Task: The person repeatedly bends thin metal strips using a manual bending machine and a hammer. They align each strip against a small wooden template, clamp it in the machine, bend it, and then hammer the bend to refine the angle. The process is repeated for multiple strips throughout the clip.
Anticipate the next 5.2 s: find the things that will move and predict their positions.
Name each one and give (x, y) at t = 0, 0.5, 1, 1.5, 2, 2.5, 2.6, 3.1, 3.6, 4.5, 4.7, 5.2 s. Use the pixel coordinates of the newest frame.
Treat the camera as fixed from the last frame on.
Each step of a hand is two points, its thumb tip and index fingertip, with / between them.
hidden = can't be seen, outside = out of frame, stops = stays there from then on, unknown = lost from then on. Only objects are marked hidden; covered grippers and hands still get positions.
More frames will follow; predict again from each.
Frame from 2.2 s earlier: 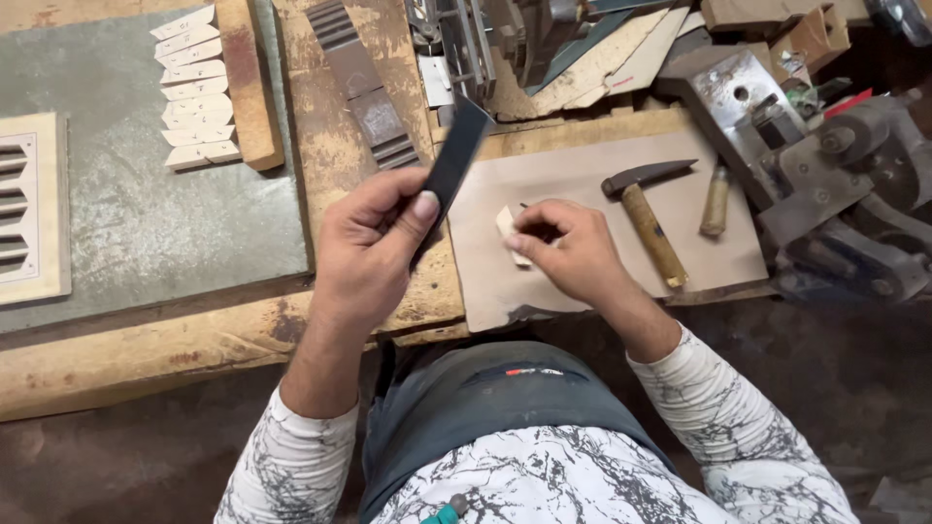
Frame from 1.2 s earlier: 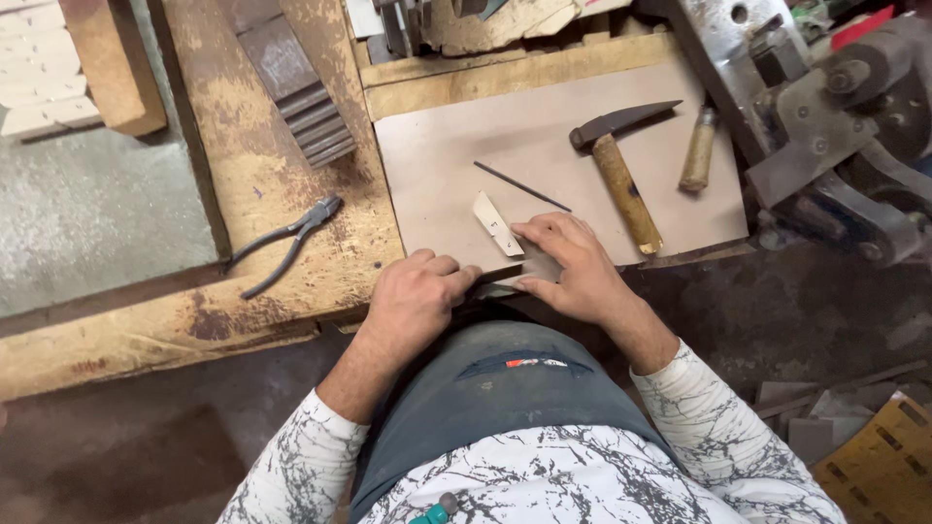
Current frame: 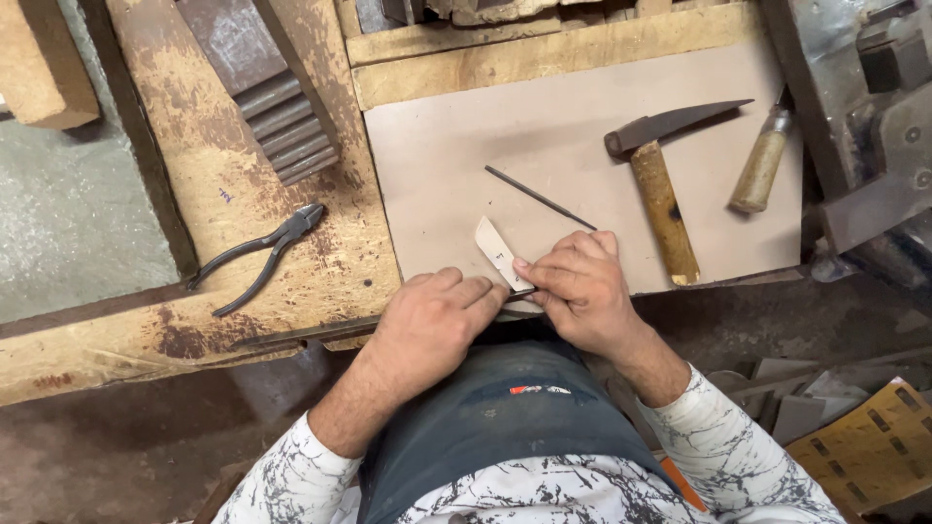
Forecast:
long blue steel strip: (510, 295) (519, 296) (520, 290) (630, 172) (748, 45) (757, 32) (749, 42) (790, 23) (634, 133) (378, 315) (377, 311) (357, 296)
small wooden template: (501, 255) (516, 235) (550, 237) (763, 303) (763, 303) (763, 303) (763, 303) (763, 303) (763, 303) (507, 291) (501, 286) (496, 318)
bending machine lever: hidden hidden hidden outside (910, 366) (909, 365) (913, 367) (902, 357) hidden hidden hidden hidden
left hand: (480, 320)/(499, 289) (484, 318)/(506, 291) (477, 314)/(509, 284) (598, 164)/(603, 165) (718, 56)/(755, 37) (731, 51)/(765, 27) (723, 56)/(752, 36) (748, 36)/(788, 24) (528, 271)/(539, 250) (474, 327)/(494, 287) (474, 330)/(496, 292) (477, 374)/(486, 351)
right hand: (530, 295)/(517, 265) (530, 292)/(519, 268) (531, 287)/(520, 263) (865, 282)/outside (880, 373)/(923, 402) (875, 373)/(905, 397) (879, 383)/(909, 400) (857, 370)/(901, 386) (657, 312)/(666, 283) (546, 301)/(536, 267) (543, 299)/(528, 268) (565, 337)/(555, 334)

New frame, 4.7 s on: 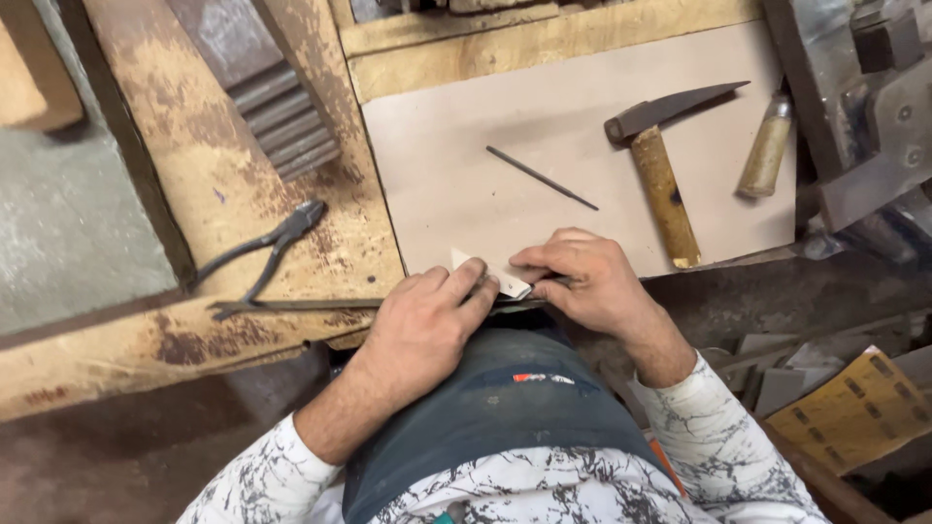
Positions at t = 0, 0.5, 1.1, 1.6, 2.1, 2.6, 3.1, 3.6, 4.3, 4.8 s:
long blue steel strip: (367, 304) (344, 287) (176, 39) outside (247, 8) (260, 13) outside outside outside outside
small wooden template: (492, 275) (486, 322) (470, 283) stops
wooden-handled hammer: (658, 179) (658, 179) (658, 179) (671, 216) (388, 277) (385, 263) (369, 252) (377, 284) (374, 258) (393, 299)
left hand: (466, 322)/(488, 282) (469, 363)/(477, 338) (292, 199)/(275, 181) (313, 117)/(291, 96) (312, 121)/(286, 101) (313, 121)/(289, 99) (315, 120)/(290, 102) (314, 119)/(287, 98) (319, 122)/(297, 105) (324, 116)/(301, 101)
right hand: (536, 289)/(520, 258) (559, 325)/(548, 322) (577, 216)/(602, 187) (625, 268)/(648, 237) (413, 341)/(414, 294) (416, 333)/(411, 281) (400, 330)/(401, 274) (403, 339)/(411, 288) (407, 334)/(411, 280) (406, 337)/(413, 292)

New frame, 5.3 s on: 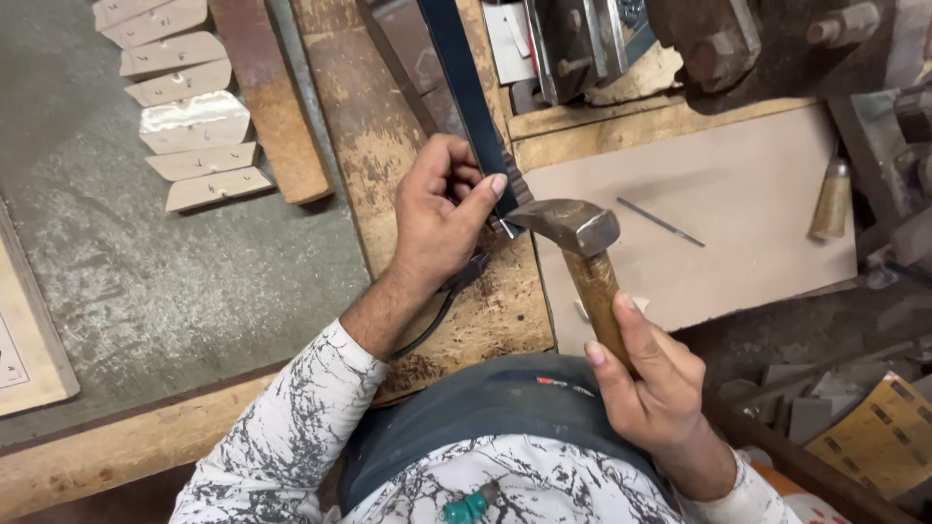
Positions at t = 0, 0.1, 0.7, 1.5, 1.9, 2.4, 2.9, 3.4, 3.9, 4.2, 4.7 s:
long blue steel strip: (462, 76) (461, 77) (457, 72) (349, 422) (495, 357) (511, 347) (509, 339) (548, 335) (792, 194) (737, 48) (704, 16)
small wooden template: (615, 307) (615, 307) (615, 307) (615, 307) (596, 325) (624, 326) (632, 322) (681, 294) stops
wooden-handled hammer: (594, 284) (602, 294) (639, 274) (759, 215) stops
left hand: (496, 178)/(480, 169) (497, 179)/(480, 170) (498, 182)/(484, 165) (385, 455)/(405, 430) (576, 358)/(580, 357) (576, 344)/(585, 314) (580, 335)/(587, 308) (625, 328)/(655, 301) (762, 200)/(804, 192) (796, 81)/(832, 78) (756, 85)/(788, 81)
right hand: (601, 347)/(626, 299) (604, 350)/(636, 304) (630, 337)/(669, 280) (731, 294)/(734, 251) (638, 352)/(615, 301) (642, 319)/(631, 308) (646, 314)/(634, 301) (684, 325)/(683, 279) outside (927, 359)/outside (903, 405)/outside

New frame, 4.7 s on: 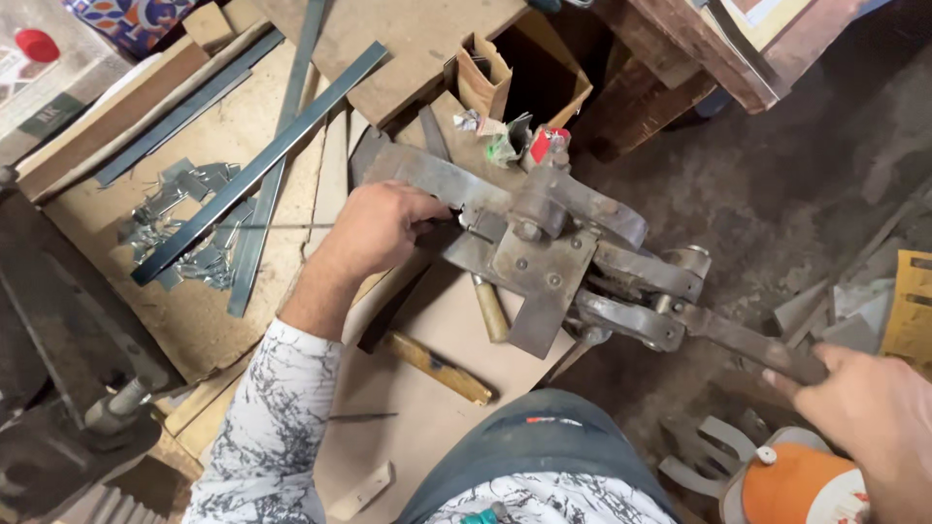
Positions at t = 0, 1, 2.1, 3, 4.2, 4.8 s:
long blue steel strip: (326, 226) (446, 224) (389, 479) outside outside outside
small wooden template: (361, 492) (361, 492) hidden outside outside hidden
wooden-handled hammer: (422, 358) (422, 358) (422, 358) (422, 358) (422, 358) (444, 343)
bending machine lever: (794, 364) (795, 353) (771, 452) hidden hidden hidden
left hand: (420, 230)/(443, 212) (432, 241)/(449, 216) (379, 497)/(393, 467) outside/(354, 508) outside (111, 473)/(73, 477)
right hand: (779, 379)/(820, 375) (773, 365)/(815, 356) (511, 475)/(507, 447) (420, 483)/(396, 471) (372, 484)/(349, 434) (460, 368)/(447, 323)

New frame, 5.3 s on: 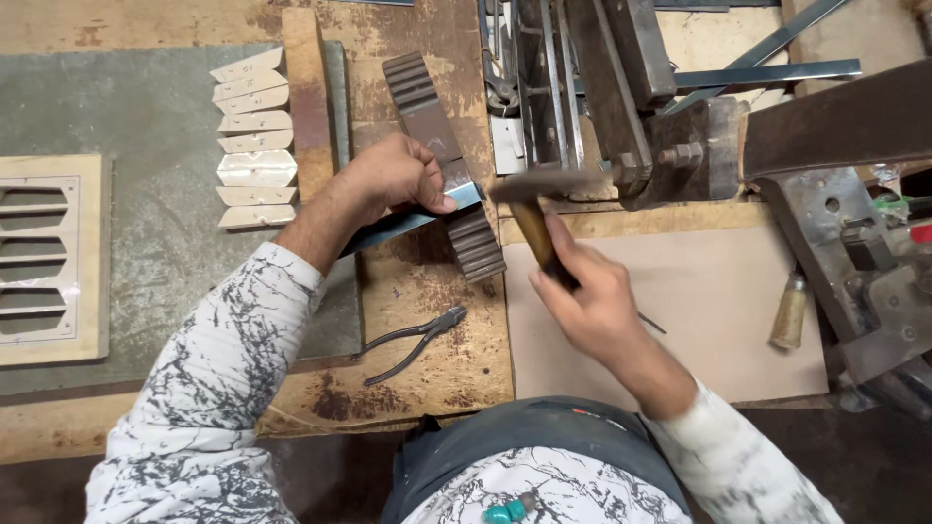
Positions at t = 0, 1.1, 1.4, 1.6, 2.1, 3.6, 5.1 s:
long blue steel strip: (376, 233) (413, 327) (495, 361) (542, 381) (551, 391) (557, 385) (533, 381)
small wooden template: hidden (528, 287) (630, 373) (652, 377) (649, 383) (650, 384) (654, 375)
wooden-handled hammer: (537, 236) (652, 326) (756, 321) (768, 321) stops
left hand: (450, 208)/(437, 194) (512, 314)/(507, 282) (603, 390)/(607, 379) (621, 392)/(631, 379) (614, 398)/(620, 372) (604, 398)/(615, 381) (616, 448)/(621, 444)
right hand: (536, 281)/(549, 220) (654, 370)/(654, 314) (743, 348)/(758, 300) (697, 390)/(691, 341) (670, 396)/(661, 371) (669, 400)/(669, 377) (692, 456)/(673, 443)

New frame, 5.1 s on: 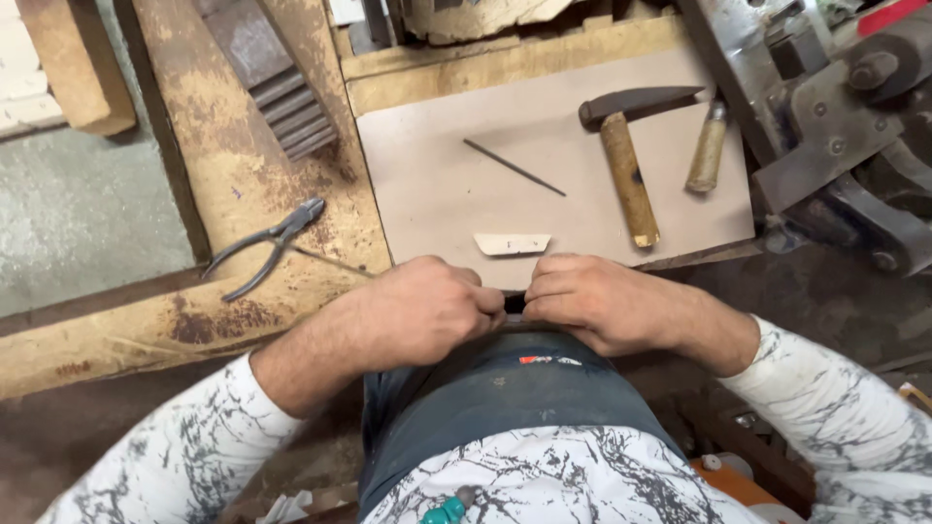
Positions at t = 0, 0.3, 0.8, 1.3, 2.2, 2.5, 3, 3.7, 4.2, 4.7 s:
long blue steel strip: (364, 272) (378, 273) (399, 275) (404, 272) (460, 192) (612, 57) (675, 18) (688, 10) stops
small wooden template: (511, 243) (511, 243) (505, 256) (510, 253) (476, 249) (464, 248) (464, 248) (464, 248) hidden hidden
bending machine lever: hidden hidden hidden hidden outside (885, 349) (882, 361) (845, 356) (850, 349) (845, 348)
left hand: (466, 332)/(477, 326) (461, 302)/(480, 284) (451, 285)/(464, 263) (449, 283)/(469, 258) (469, 201)/(524, 173) (611, 66)/(668, 27) (631, 60)/(676, 13) (643, 37)/outside (642, 49)/(687, 6) (647, 48)/(688, 7)
right hand: (550, 328)/(528, 316) (544, 304)/(528, 262) (539, 265)/(518, 242) (542, 260)/(524, 239) (756, 248)/(816, 210) (834, 347)/(875, 349) (847, 367)/(879, 386) (826, 372)/(843, 377) (828, 374)/(840, 376) (827, 367)/(835, 369)

